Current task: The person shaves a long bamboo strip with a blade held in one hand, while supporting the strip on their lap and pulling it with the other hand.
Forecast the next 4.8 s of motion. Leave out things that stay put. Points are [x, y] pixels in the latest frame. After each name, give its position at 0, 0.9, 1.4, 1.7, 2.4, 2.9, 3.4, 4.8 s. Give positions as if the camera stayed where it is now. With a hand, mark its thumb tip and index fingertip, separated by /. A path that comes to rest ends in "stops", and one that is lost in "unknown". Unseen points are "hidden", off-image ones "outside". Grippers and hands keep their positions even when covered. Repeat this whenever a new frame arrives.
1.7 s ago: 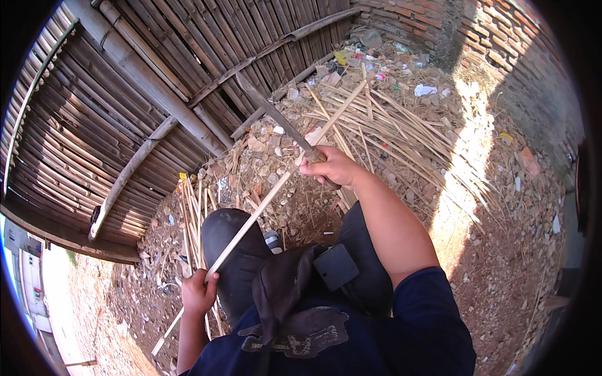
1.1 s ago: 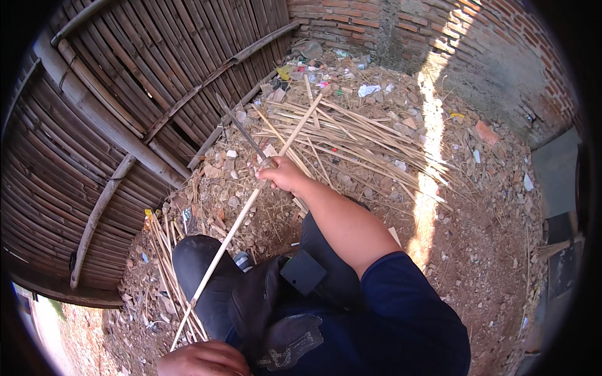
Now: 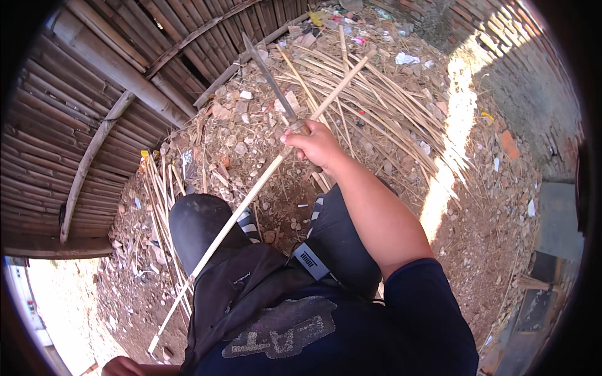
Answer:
long bamboo strip: [256, 190] [240, 231] [228, 211] [235, 192] [244, 169] [241, 161] [231, 205] [240, 191]
machete with wooden handle: [276, 88] [268, 93] [271, 87] [248, 124] [229, 164] [233, 154] [226, 179] [236, 156]
left hand: outside [176, 291]/[174, 289] [189, 273]/[187, 281] [186, 256]/[182, 266] [183, 258]/[179, 269] [180, 253]/[177, 269] [192, 276]/[185, 284] [192, 268]/[186, 279]
right hand: [282, 140]/[287, 136] [288, 142]/[293, 134] [294, 133]/[301, 121] [288, 155]/[293, 134] [278, 180]/[278, 162] [283, 173]/[281, 155] [279, 185]/[273, 165] [283, 173]/[286, 155]

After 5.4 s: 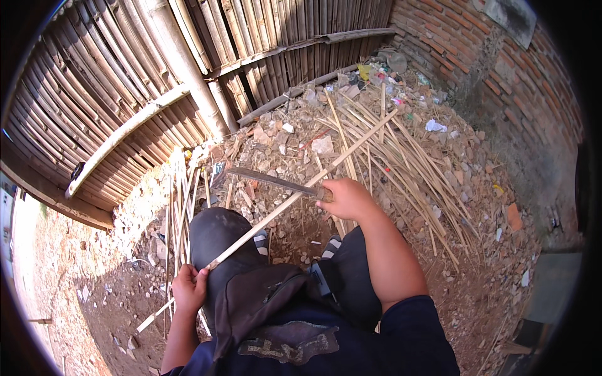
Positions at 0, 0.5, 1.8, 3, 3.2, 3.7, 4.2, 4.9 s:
machete with wooden handle: [280, 182] [279, 180] [279, 176] [281, 178] [282, 179] [282, 179] [282, 179] [298, 162]
right hand: [320, 206]/[326, 194] [318, 206]/[323, 192] [321, 202]/[323, 188] [323, 203]/[323, 189] [322, 204]/[324, 189] [321, 205]/[325, 190] [323, 204]/[324, 190] [333, 195]/[337, 184]

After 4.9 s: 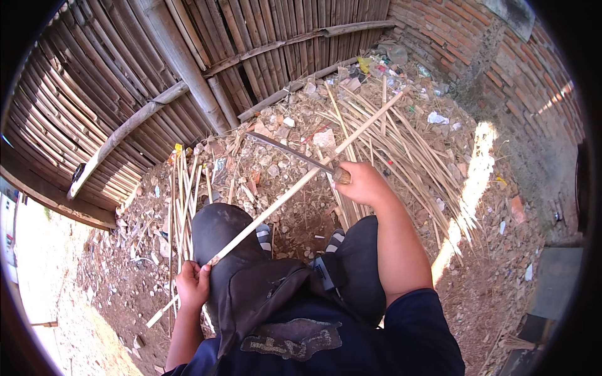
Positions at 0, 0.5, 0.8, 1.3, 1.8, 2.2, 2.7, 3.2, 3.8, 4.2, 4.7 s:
machete with wooden handle: [299, 155] [297, 158] [304, 151] [305, 147] [286, 170] [294, 159] [300, 152] [295, 160] stops

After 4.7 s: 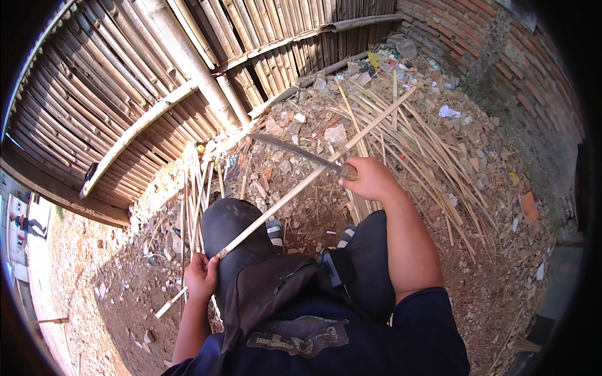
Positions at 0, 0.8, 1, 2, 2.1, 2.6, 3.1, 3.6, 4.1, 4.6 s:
machete with wooden handle: [303, 153] [303, 153] [302, 154] [315, 146] [308, 146] [304, 156] stops

